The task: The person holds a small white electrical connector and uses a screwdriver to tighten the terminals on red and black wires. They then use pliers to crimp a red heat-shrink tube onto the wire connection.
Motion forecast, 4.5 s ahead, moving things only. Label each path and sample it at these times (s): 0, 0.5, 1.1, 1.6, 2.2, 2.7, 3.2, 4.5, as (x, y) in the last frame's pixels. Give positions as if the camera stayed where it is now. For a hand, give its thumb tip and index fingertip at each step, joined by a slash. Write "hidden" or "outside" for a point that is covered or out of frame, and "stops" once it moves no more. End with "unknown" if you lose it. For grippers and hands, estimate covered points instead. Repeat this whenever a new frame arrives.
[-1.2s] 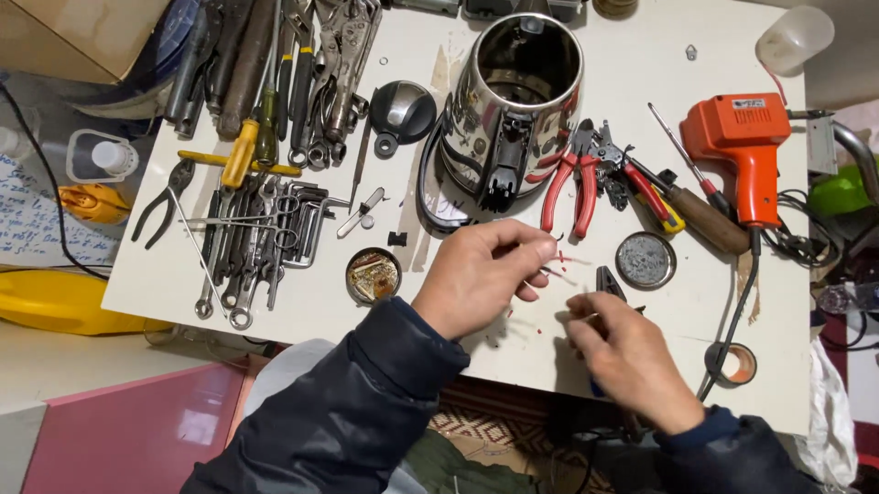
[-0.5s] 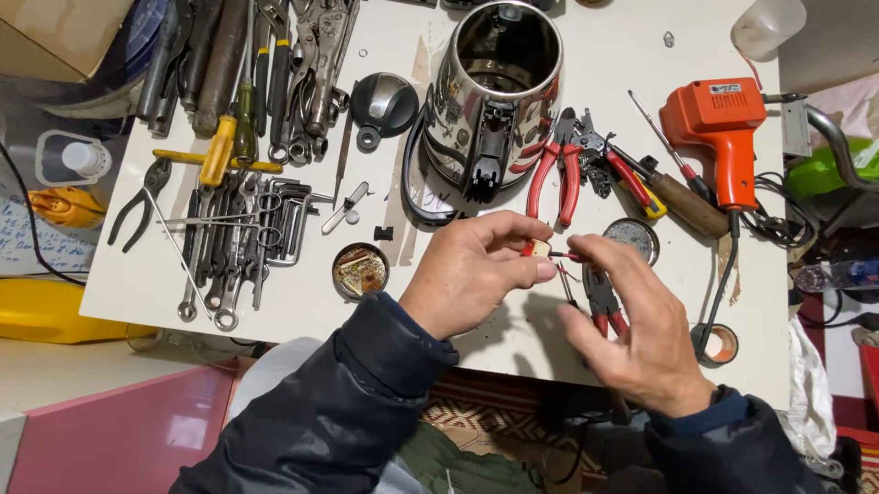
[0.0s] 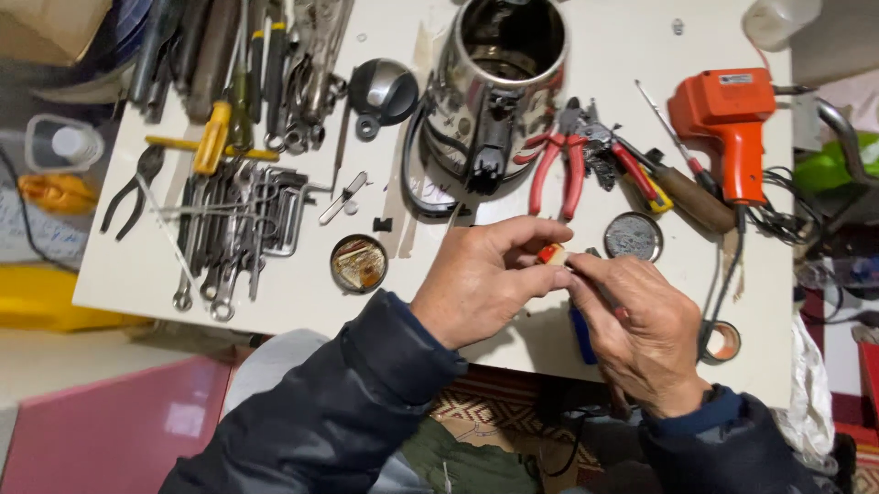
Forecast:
small white and red switch connector with wires: (552, 255) (546, 260) (561, 273) (579, 282) (599, 292) (610, 288) (642, 305) (610, 317)
curved black kettle handle cover: (411, 178) (411, 178) (411, 178) (411, 178) (434, 202) (447, 207) (521, 246) (547, 312)
left hand: (572, 277)/(569, 239) (552, 280)/(550, 241) (566, 296)/(556, 255) (554, 317)/(557, 276) (406, 202)/(422, 204) (442, 221)/(443, 212) (533, 292)/(526, 276) (582, 340)/(575, 277)
right hand: (564, 278)/(568, 264) (553, 287)/(561, 230) (572, 296)/(563, 258) (554, 333)/(541, 296) (579, 306)/(591, 279) (593, 299)/(612, 274) (644, 321)/(639, 295) (594, 326)/(622, 307)

